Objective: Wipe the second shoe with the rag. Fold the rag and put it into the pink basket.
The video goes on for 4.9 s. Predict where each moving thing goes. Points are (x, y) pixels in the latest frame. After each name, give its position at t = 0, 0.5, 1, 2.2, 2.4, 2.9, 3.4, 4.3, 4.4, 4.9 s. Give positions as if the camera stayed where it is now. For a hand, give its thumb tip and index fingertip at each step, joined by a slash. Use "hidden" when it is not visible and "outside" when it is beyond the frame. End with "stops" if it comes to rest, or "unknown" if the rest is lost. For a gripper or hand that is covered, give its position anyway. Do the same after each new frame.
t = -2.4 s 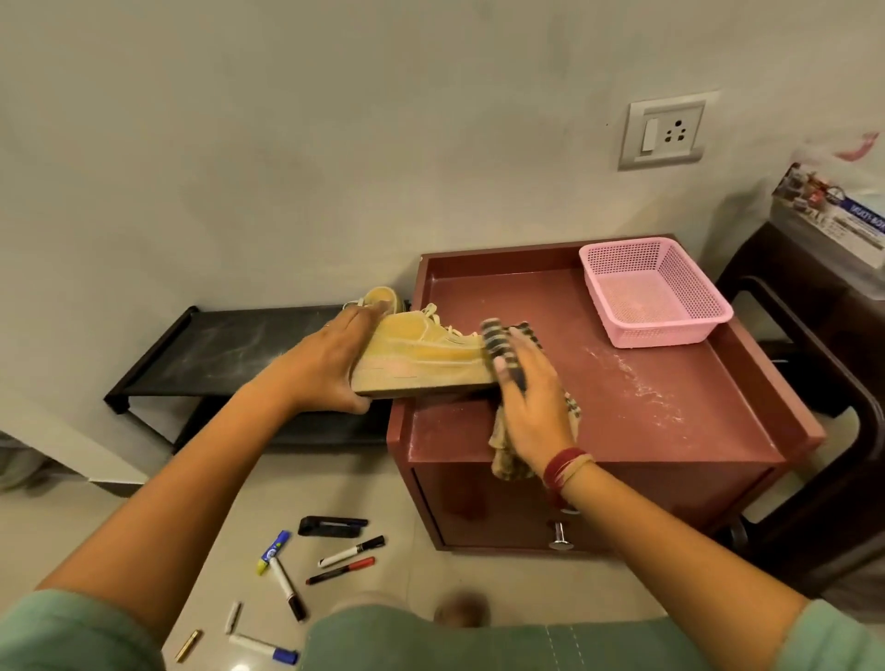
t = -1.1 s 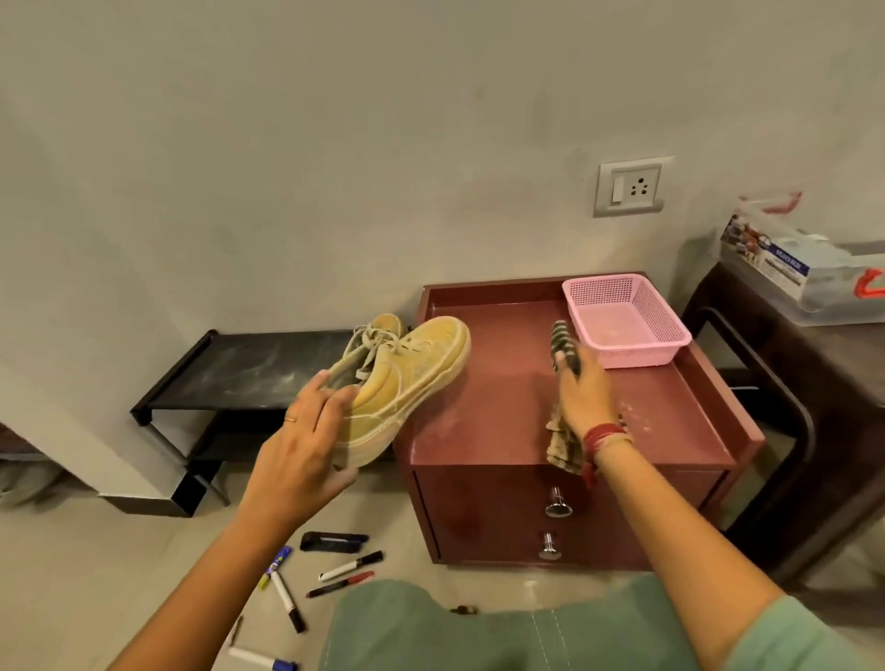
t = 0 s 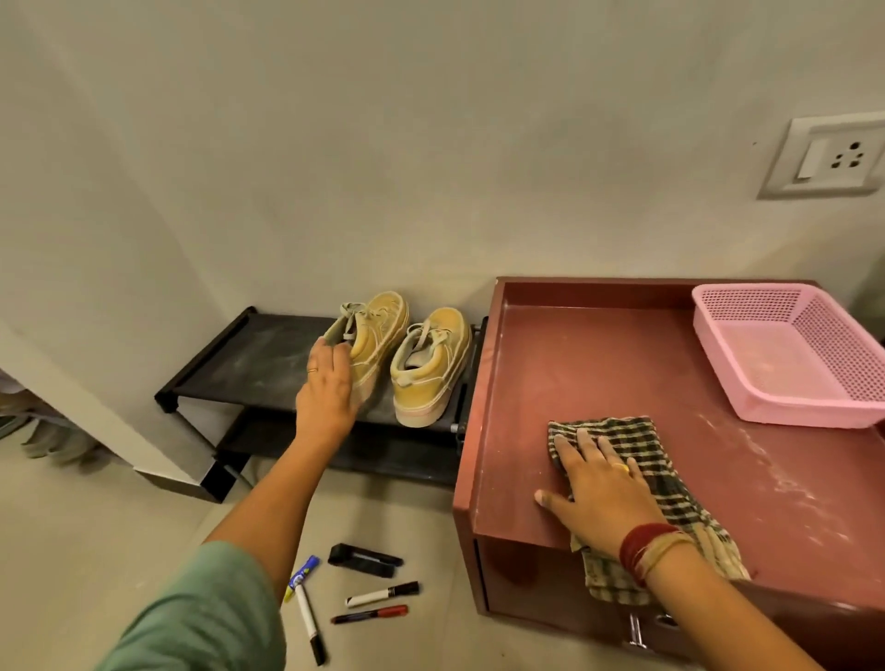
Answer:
yellow sneaker: (362, 343) (367, 357) (362, 363) stops
checked rag: (639, 501) (636, 503) (633, 512) (656, 506) (658, 506) (661, 495) (660, 483) (675, 467) (677, 475) (697, 451)
left hand: (353, 395)/(343, 354) (357, 417)/(349, 369) (459, 421)/(445, 378) (624, 446)/(640, 420) (657, 434)/(645, 422) (634, 416)/(646, 421) (630, 420)/(588, 375) (631, 427)/(635, 392) (652, 464)/(625, 399) (714, 438)/(670, 345)
right hand: (533, 481)/(555, 425) (548, 472)/(559, 432) (663, 449)/(668, 457) (665, 430)/(639, 407) (652, 428)/(625, 418) (661, 424)/(645, 398) (689, 439)/(669, 395) (707, 421)/(703, 380) (695, 468)/(699, 383) (720, 417)/(652, 449)

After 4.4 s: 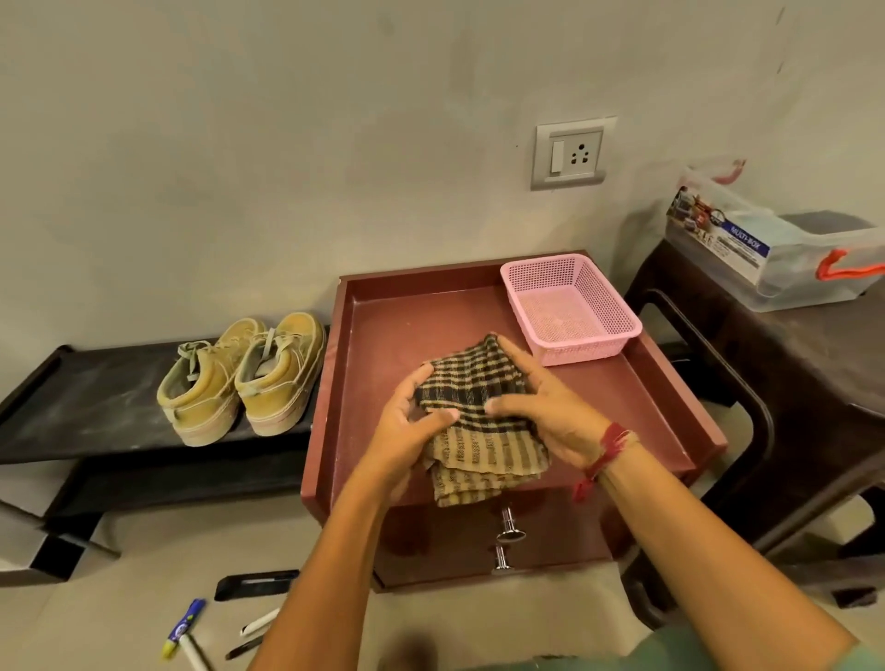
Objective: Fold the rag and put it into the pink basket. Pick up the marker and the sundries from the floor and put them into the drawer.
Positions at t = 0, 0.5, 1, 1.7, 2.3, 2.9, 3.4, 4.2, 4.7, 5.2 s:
checked rag: (478, 419) (484, 396) (519, 363) (562, 311) (551, 301) (560, 308) (560, 308) hidden hidden hidden
white marker with black cap: (261, 621) (261, 621) (261, 621) (261, 621) (261, 621) (261, 621) (261, 621) (261, 621) (260, 614) (176, 669)
left hand: (459, 415)/(439, 367) (486, 383)/(459, 316) (506, 362)/(491, 325) (555, 315)/(547, 298) (549, 320)/(540, 327) (411, 397)/(398, 367) (66, 619)/(30, 601) outside outside (140, 657)/(175, 642)
right hand: (487, 410)/(488, 343) (499, 366)/(460, 403) (545, 353)/(537, 335) (571, 321)/(566, 304) (566, 324)/(564, 324) (507, 354)/(490, 341) (191, 521)/(178, 518) (278, 597)/(273, 591) (279, 613)/(283, 595) outside

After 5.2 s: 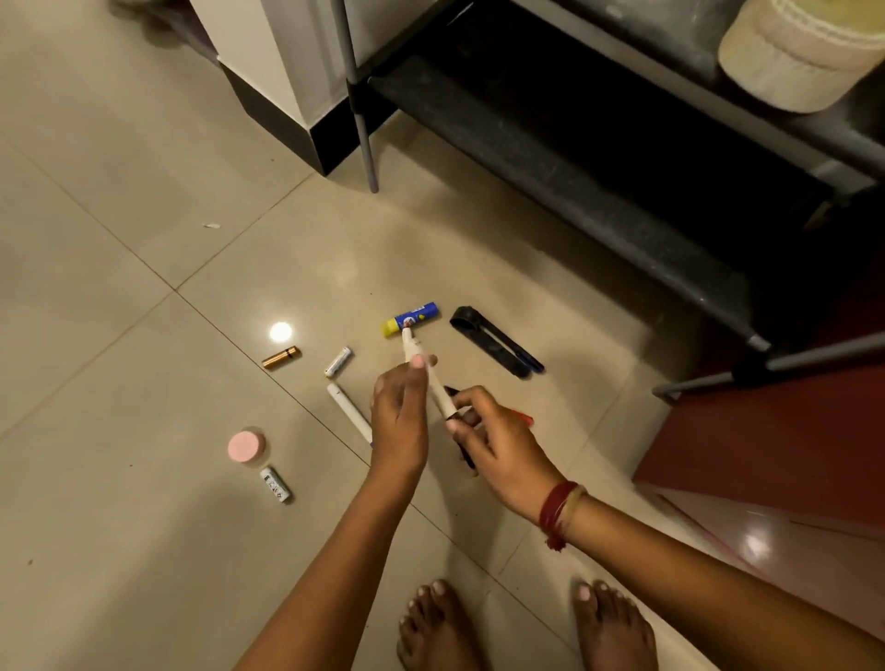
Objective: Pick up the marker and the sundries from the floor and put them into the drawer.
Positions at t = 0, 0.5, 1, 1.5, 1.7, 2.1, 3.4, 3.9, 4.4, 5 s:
white marker with black cap: (442, 398) (374, 437) (387, 458) (355, 463) (345, 469) (330, 465) (354, 433) (614, 297) outside (440, 416)
white marker with black cap: (411, 346) (411, 346) (411, 346) (411, 373) (367, 394) (315, 447) (362, 429) (582, 267) outside (438, 399)
white marker with blue cap: (354, 416) (354, 416) (354, 416) (354, 416) (354, 416) (354, 417) (370, 415) (606, 249) outside (449, 380)
black pen with red cap: (517, 416) (475, 397) (370, 419) (334, 437) (323, 443) (289, 444) (335, 426) (656, 91) hidden (436, 438)
left hand: (415, 350)/(440, 357) (369, 390)/(375, 388) (354, 382)/(359, 385) (333, 385)/(335, 388) (329, 381)/(328, 394) (318, 410)/(315, 414) (372, 375)/(371, 376) (749, 131)/(748, 153) unknown
right hand: (446, 419)/(444, 407) (508, 400)/(509, 394) (392, 447)/(392, 433) (404, 392)/(422, 376) (376, 417)/(386, 407) (353, 439)/(368, 432) (439, 408)/(434, 399) outside outside (720, 569)/(710, 548)

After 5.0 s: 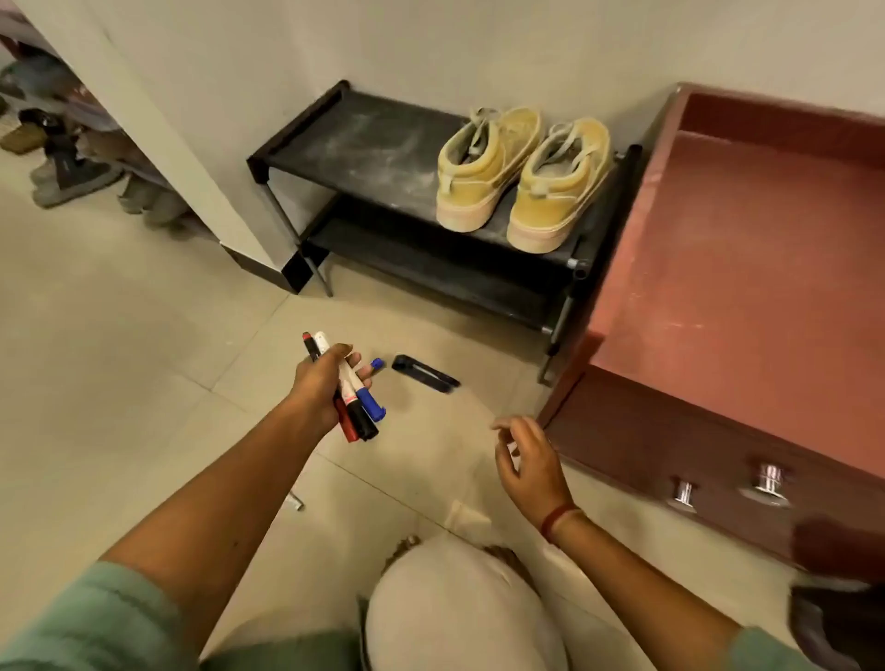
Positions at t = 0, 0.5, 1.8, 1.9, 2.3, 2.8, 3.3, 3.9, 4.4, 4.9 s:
white marker with black cap: (346, 393) (360, 405) hidden hidden hidden hidden hidden hidden hidden hidden
white marker with black cap: (348, 389) (362, 404) (705, 593) (716, 620) (727, 662) outside outside outside outside outside
white marker with blue cap: (357, 382) (368, 402) (733, 599) (746, 623) outside outside outside outside outside outside
black pen with red cap: (333, 393) (350, 419) (594, 500) (597, 517) (587, 516) (624, 583) (676, 564) (710, 542) (705, 539) (715, 544)
dark pen: (436, 372) (434, 370) (691, 537) (705, 565) (710, 589) outside outside outside outside outside
red-brown drawer with metal knob: (765, 470) (765, 470) (765, 470) (760, 471) (759, 479) (771, 538) (762, 566) stops
left hand: (353, 351)/(354, 356) (367, 388)/(367, 388) (664, 448)/(654, 450) (657, 470)/(658, 476) (655, 475)/(649, 471) (696, 538)/(702, 537) (791, 573)/(758, 522) (787, 516)/(787, 518) (790, 538)/(770, 532) (814, 538)/(784, 539)
right hand: (501, 439)/(489, 429) (446, 381)/(451, 367) (738, 524)/(746, 464) (738, 524)/(743, 472) (756, 523)/(762, 493) (849, 622)/(852, 573) (884, 627)/(881, 646) outside outside (793, 583)/(794, 575)

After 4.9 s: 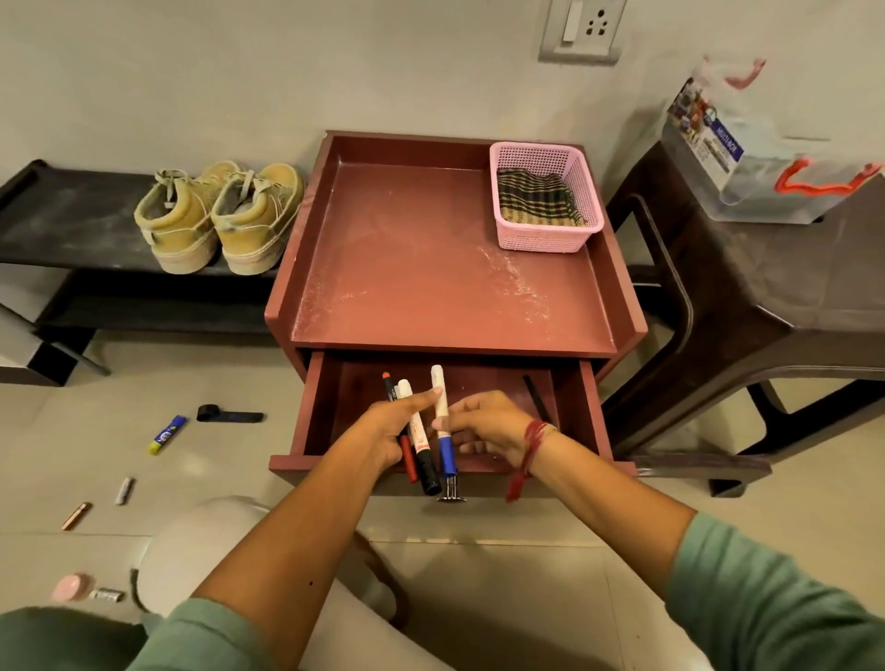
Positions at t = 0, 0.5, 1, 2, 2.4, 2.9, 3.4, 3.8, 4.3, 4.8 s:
white marker with black cap: hidden (418, 440) (424, 435) (436, 421) (475, 404) (519, 406) (508, 392) stops
white marker with black cap: (419, 437) (426, 433) (437, 427) (523, 386) stops
white marker with blue cap: (442, 419) (531, 412) (535, 396) stops
black pen with red cap: (401, 427) (403, 435) (409, 427) (419, 421) (411, 419) (418, 417) (435, 398) (504, 400) (502, 406) (443, 418)
left hand: (447, 397)/(439, 406) (421, 381)/(422, 400) (434, 401)/(435, 400) (426, 396)/(429, 389) (420, 391)/(422, 389) (417, 397)/(421, 390) (441, 384)/(433, 386) (414, 387)/(420, 387) (396, 384)/(405, 380) (125, 367)/(138, 365)
right hand: (433, 427)/(440, 424) (527, 396)/(543, 404) (432, 430)/(443, 429) (464, 398)/(476, 410) (464, 408)/(473, 405) (510, 402)/(531, 387) (430, 418)/(436, 418) (502, 397)/(520, 368) (481, 405)/(510, 384) (227, 380)/(229, 387)

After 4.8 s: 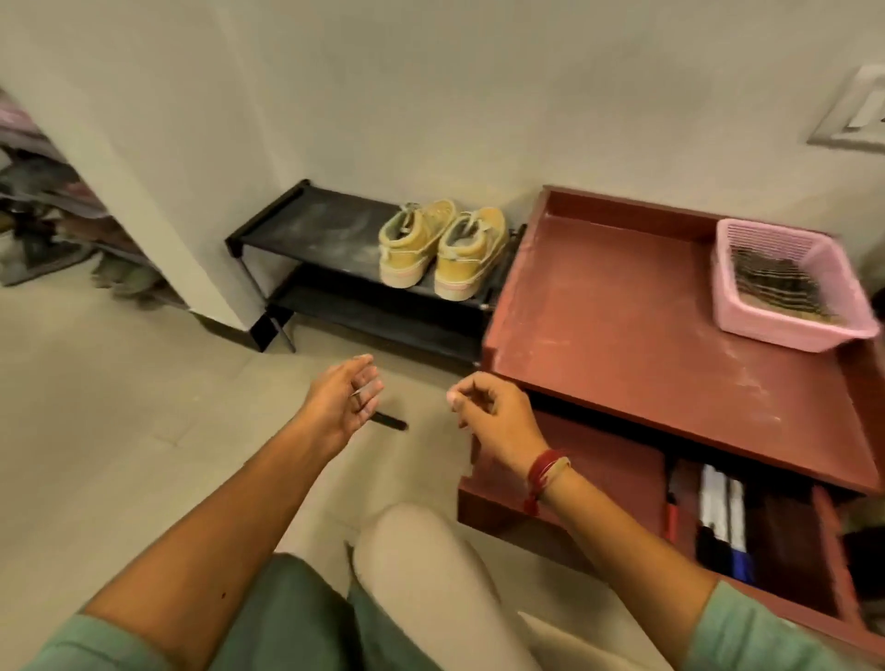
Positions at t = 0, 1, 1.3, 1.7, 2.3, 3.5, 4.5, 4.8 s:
black looped strap: (389, 421) (372, 413) (369, 421) (280, 476) (274, 522) hidden hidden (238, 569)
blue and yellow glue stick: (327, 416) (327, 416) (327, 416) (327, 416) (320, 418) hidden hidden (255, 557)
white battery: (287, 454) (287, 454) (287, 454) (287, 454) (287, 454) (287, 454) (266, 465) (243, 521)
left hand: (368, 360)/(375, 360) (274, 503)/(278, 499) (273, 491)/(276, 487) (263, 461)/(272, 456) (252, 502)/(263, 495) unknown
right hand: (452, 396)/(451, 403) (390, 422)/(390, 412) (382, 418)/(386, 413) (288, 485)/(286, 489) (332, 409)/(329, 405) (245, 525)/(249, 522) (269, 467)/(273, 464) (239, 521)/(237, 520)

